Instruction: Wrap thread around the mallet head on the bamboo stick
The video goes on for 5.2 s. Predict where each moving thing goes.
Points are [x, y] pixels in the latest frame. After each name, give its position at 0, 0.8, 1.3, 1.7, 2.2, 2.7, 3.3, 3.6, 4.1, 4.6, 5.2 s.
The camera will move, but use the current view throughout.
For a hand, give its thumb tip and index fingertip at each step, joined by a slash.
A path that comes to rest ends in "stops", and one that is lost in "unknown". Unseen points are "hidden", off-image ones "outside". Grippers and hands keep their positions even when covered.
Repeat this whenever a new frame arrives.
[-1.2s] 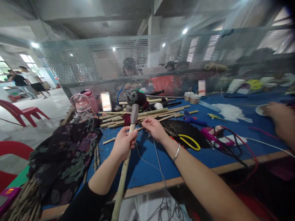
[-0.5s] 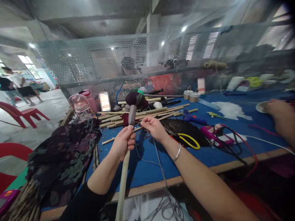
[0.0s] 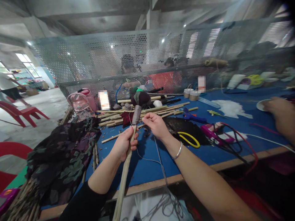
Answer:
left hand: [134, 126]/[138, 129] [138, 127]/[135, 130] [137, 126]/[135, 128] [136, 127]/[135, 129] [134, 128]/[131, 129] [131, 125]/[133, 127] [135, 128]/[136, 130] [132, 127]/[135, 130] [133, 127]/[139, 131] [139, 133]/[134, 140] [140, 132]/[133, 128]
right hand: [142, 119]/[144, 122] [138, 122]/[141, 124] [139, 122]/[141, 124] [139, 122]/[142, 124] [138, 124]/[141, 126] [138, 125]/[140, 126] [141, 121]/[142, 123] [138, 125]/[140, 127] [138, 125]/[141, 126] [139, 128]/[134, 123] [137, 126]/[137, 124]

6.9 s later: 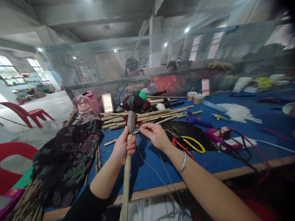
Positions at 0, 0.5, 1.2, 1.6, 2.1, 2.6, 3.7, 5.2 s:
bamboo stick with cloth mallet head: [128, 161] [129, 162] [132, 166] [130, 166] [131, 167] [130, 167] [126, 165] [116, 164]
grey thread: [162, 161] [158, 162] [153, 167] [154, 167] [153, 167] [153, 168] [161, 166] [147, 158]
left hand: [128, 127]/[136, 129] [128, 128]/[130, 144] [134, 129]/[139, 145] [131, 128]/[138, 139] [132, 129]/[139, 140] [131, 128]/[138, 139] [129, 127]/[134, 134] [118, 125]/[122, 128]
right hand: [139, 129]/[139, 133] [136, 135]/[135, 138] [137, 134]/[141, 133] [140, 130]/[138, 134] [138, 130]/[138, 136] [137, 132]/[139, 134] [137, 132]/[138, 135] [177, 195]/[173, 199]

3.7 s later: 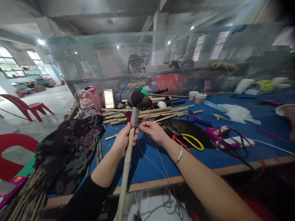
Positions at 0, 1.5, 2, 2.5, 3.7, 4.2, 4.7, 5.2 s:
bamboo stick with cloth mallet head: [128, 158] [118, 157] [114, 154] hidden [115, 153] [116, 155] [115, 157] [122, 152]
grey thread: [161, 160] [148, 152] [145, 155] [141, 159] [148, 136] [155, 136] [151, 155] [154, 158]
left hand: [131, 122]/[136, 128] [120, 119]/[124, 123] [112, 119]/[116, 122] unknown
right hand: [140, 126]/[140, 130] [176, 186]/[172, 190] unknown

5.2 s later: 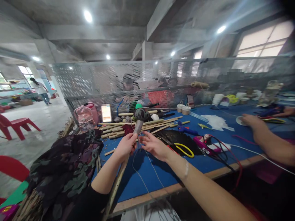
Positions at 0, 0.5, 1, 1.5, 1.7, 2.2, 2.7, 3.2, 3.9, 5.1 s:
bamboo stick with cloth mallet head: [124, 165] [122, 162] [128, 154] [132, 147] [131, 147] [133, 150] [132, 154] [131, 158] [132, 157] [133, 156]
grey thread: [153, 167] [152, 163] [151, 159] [150, 155] [149, 155] [154, 163] [152, 160] stops
left hand: [138, 133]/[138, 139] [133, 130]/[131, 136] [134, 134]/[131, 137] [138, 139]/[135, 138] [137, 136]/[135, 138] [139, 138]/[134, 138] [137, 136]/[137, 138] [139, 139]/[134, 140] [138, 138]/[136, 139] [139, 139]/[135, 137]
right hand: [145, 148]/[141, 134] [133, 133]/[133, 135] [134, 132]/[132, 132] [134, 132]/[134, 134] [134, 132]/[135, 134] [134, 134]/[136, 137] [136, 133]/[136, 136] [134, 135]/[135, 137] [136, 135]/[136, 135] [136, 135]/[134, 134]

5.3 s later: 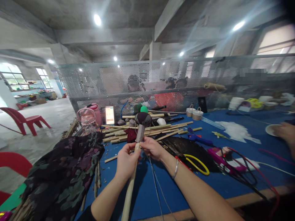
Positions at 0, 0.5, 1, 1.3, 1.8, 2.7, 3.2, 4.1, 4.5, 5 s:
bamboo stick with cloth mallet head: [134, 168] [131, 170] [130, 171] [130, 171] [130, 172] [131, 173] stops
left hand: [142, 147]/[138, 145] [134, 143]/[133, 139] [132, 143]/[134, 145] [133, 143]/[133, 143] [133, 145]/[133, 144] [132, 143]/[132, 147] [139, 149]/[135, 148] [131, 146]/[132, 149] [127, 141]/[127, 143] [127, 142]/[127, 139]
right hand: [139, 143]/[138, 142] [136, 145]/[136, 146] [133, 149]/[135, 149] [132, 150]/[134, 150] [133, 149]/[135, 150] [134, 149]/[135, 149] [135, 145]/[137, 148] [134, 149]/[135, 150] [136, 147]/[137, 148] [135, 149]/[138, 150]

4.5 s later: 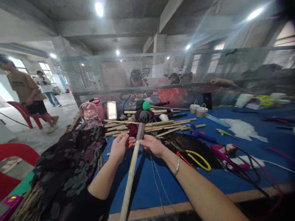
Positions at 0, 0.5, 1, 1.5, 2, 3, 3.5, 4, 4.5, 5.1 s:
left hand: [129, 135]/[129, 137] [129, 136]/[129, 133] [142, 144]/[139, 142] [143, 141]/[144, 144] [143, 143]/[139, 140] [141, 144]/[138, 138] [141, 144]/[137, 137] [143, 142]/[139, 138] [144, 145]/[139, 140] [142, 144]/[139, 140]
right hand: [138, 141]/[138, 142] [137, 143]/[140, 144] [138, 139]/[140, 142] [141, 138]/[139, 140] [141, 137]/[138, 138] [142, 137]/[142, 139] [142, 137]/[141, 138] [141, 137]/[141, 136] [140, 137]/[141, 138] [140, 139]/[140, 140]

